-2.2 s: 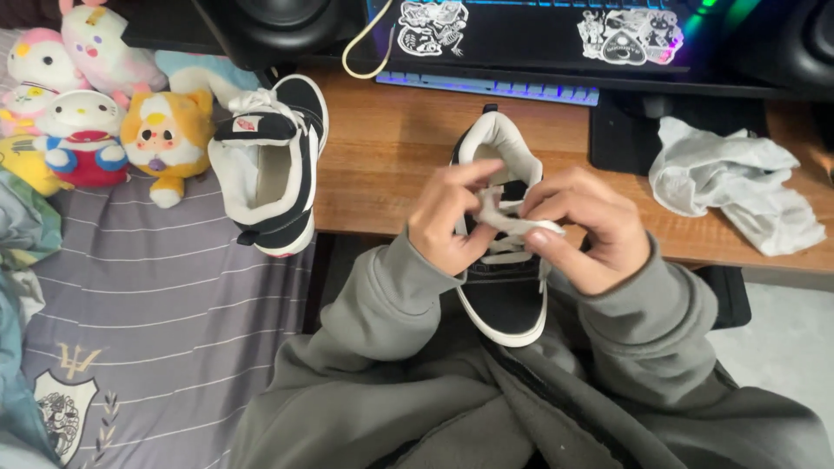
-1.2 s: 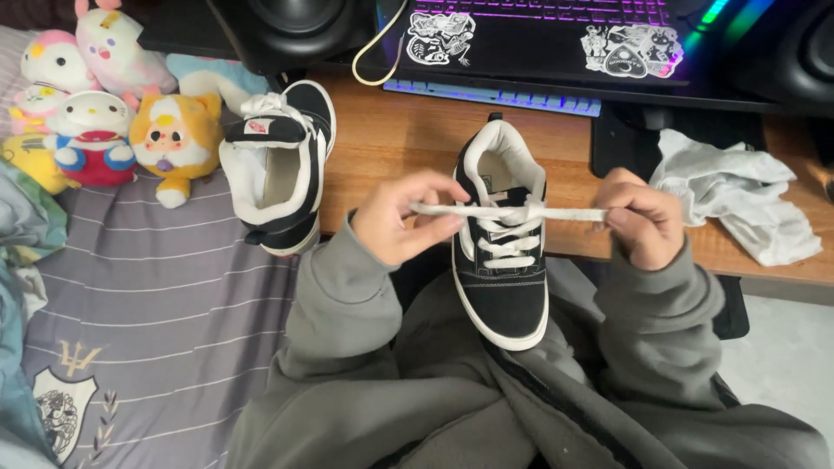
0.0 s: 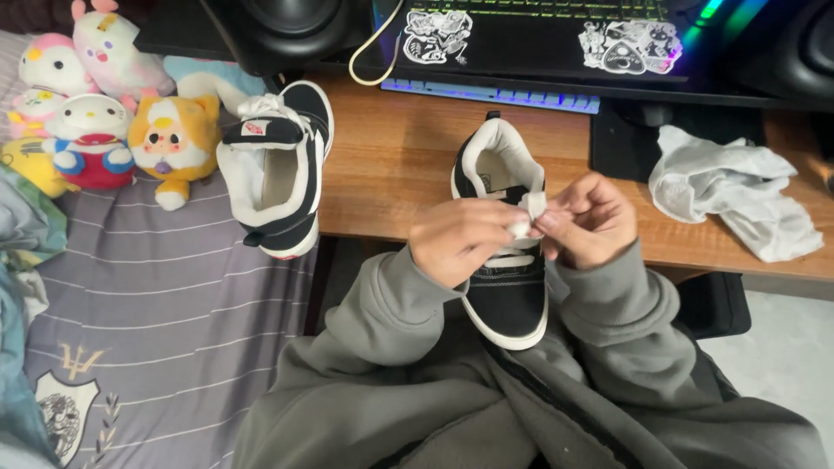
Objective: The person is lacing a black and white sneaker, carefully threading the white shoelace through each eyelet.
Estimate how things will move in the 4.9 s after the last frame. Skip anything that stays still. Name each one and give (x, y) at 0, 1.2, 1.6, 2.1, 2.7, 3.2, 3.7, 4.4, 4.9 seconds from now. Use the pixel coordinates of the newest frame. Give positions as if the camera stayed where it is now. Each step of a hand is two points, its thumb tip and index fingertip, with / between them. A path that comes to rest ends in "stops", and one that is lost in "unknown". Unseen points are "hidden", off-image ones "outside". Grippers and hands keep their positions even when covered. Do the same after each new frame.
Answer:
white shoelace: (521, 224) (520, 222) (522, 226) (517, 231) (514, 216) (512, 211) (512, 222) (506, 239) (509, 236)
left hand: (519, 234)/(524, 234) (518, 225)/(519, 232) (520, 223)/(516, 221) (514, 216)/(523, 209) (510, 200)/(511, 195) (516, 208)/(501, 210) (532, 225)/(507, 222) (513, 228)/(488, 212) (506, 215)/(472, 219)
right hand: (542, 216)/(562, 211) (533, 201)/(528, 196) (528, 212)/(529, 204) (509, 229)/(512, 224) (510, 218)/(505, 214) (502, 224)/(503, 218) (510, 254)/(510, 250) (524, 256)/(524, 251) (542, 226)/(546, 222)

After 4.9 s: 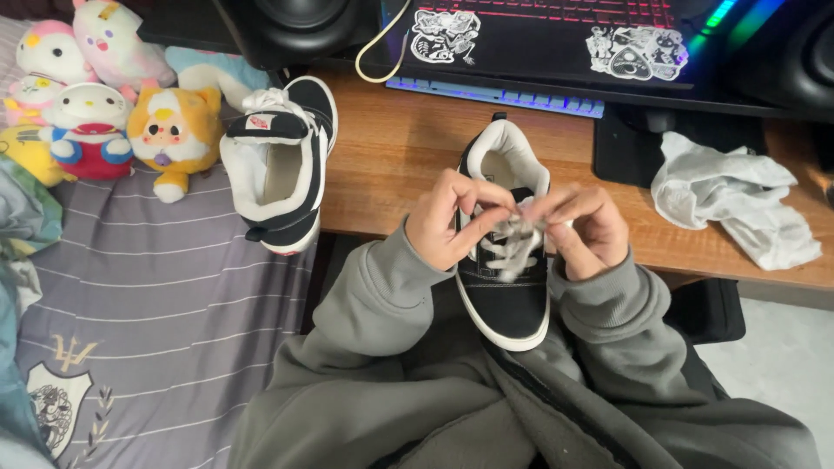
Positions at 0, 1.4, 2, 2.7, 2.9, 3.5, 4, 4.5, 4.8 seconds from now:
white shoelace: (513, 234) (498, 230) (498, 228) (503, 226) (505, 226) (521, 225) stops
left hand: (511, 213)/(477, 216) (472, 217)/(472, 189) (478, 207)/(481, 205) (479, 230)/(478, 217) (484, 226)/(487, 216) (477, 225)/(494, 171) (483, 249)/(478, 169) (486, 244)/(476, 177) (485, 230)/(483, 178)
right hand: (546, 224)/(550, 221) (563, 210)/(545, 180) (543, 200)/(545, 197) (543, 223)/(547, 217) (541, 216)/(540, 212) (535, 185)/(527, 169) (490, 201)/(492, 172) (516, 220)/(522, 204) (515, 201)/(503, 177)

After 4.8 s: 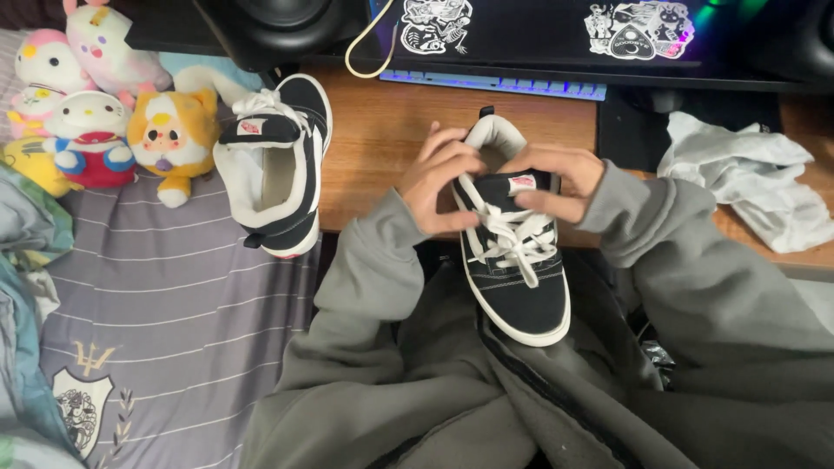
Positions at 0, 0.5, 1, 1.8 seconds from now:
left hand: (484, 231)/(481, 175) (503, 225)/(505, 191) (544, 249)/(537, 217) (495, 226)/(502, 232)
right hand: (514, 199)/(501, 175) (548, 263)/(573, 174) (519, 283)/(559, 184) (556, 272)/(517, 182)

